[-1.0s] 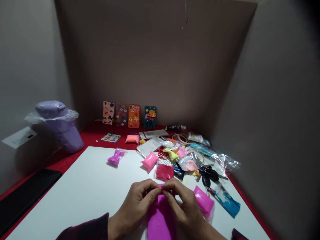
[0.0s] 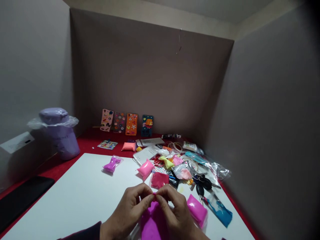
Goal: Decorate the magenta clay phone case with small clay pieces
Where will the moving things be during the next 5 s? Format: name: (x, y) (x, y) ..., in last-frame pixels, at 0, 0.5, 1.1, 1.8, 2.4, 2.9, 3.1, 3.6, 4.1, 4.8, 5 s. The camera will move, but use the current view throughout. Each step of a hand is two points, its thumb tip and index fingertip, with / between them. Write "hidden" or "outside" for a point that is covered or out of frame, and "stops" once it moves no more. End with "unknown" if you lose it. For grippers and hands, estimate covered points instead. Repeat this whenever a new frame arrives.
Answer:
left hand: (155, 193)/(153, 202) (154, 194)/(154, 203) (155, 194)/(153, 201) (158, 199)/(153, 205) (156, 195)/(151, 203) (156, 195)/(152, 202) (156, 196)/(153, 202) (156, 197)/(156, 199) stops
right hand: (159, 196)/(157, 201) (158, 197)/(157, 202) (158, 197)/(157, 203) (157, 200)/(156, 206) (158, 201)/(155, 204) (156, 202)/(156, 206) (158, 199)/(156, 204) (158, 199)/(156, 205) (158, 199)/(157, 204) (158, 198)/(158, 206) (158, 198)/(159, 207)

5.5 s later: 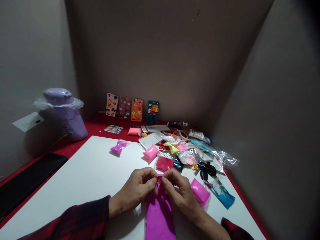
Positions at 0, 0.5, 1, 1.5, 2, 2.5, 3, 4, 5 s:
left hand: (162, 179)/(158, 184) (162, 181)/(158, 183) (161, 178)/(157, 185) (161, 178)/(158, 182) (161, 178)/(158, 183) (163, 178)/(156, 182) (161, 179)/(161, 177) (163, 174)/(158, 182) (162, 173)/(157, 180)

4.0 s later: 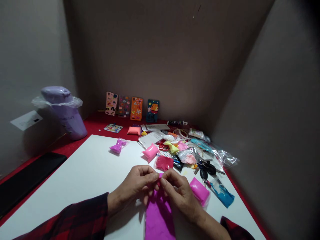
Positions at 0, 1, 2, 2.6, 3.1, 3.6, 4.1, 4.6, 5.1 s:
left hand: (162, 173)/(157, 181) (161, 172)/(157, 180) (161, 172)/(155, 179) (162, 176)/(157, 181) (162, 178)/(160, 179) stops
right hand: (161, 179)/(161, 187) (162, 178)/(163, 187) (162, 177)/(162, 187) (164, 175)/(162, 179) (163, 176)/(164, 184) (163, 176)/(164, 184) (164, 175)/(165, 183) (165, 175)/(166, 183) (163, 176)/(163, 183)

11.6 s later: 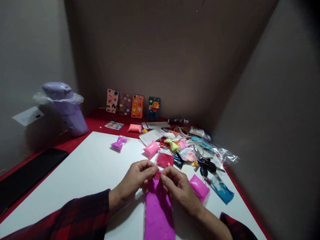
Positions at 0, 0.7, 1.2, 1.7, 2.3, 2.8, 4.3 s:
left hand: (160, 167)/(157, 173) (161, 170)/(157, 176) (161, 166)/(156, 176) (162, 170)/(156, 176) (162, 169)/(156, 176) (162, 169)/(156, 178) (163, 173)/(158, 176)

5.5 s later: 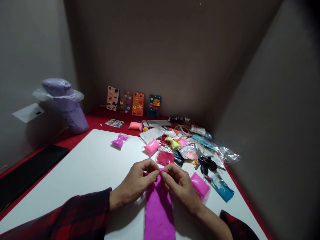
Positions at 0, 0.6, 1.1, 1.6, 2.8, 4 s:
left hand: (162, 171)/(158, 175) (160, 171)/(157, 176) (157, 171)/(158, 175) (157, 171)/(159, 174) (156, 174)/(157, 179) (163, 174)/(157, 177)

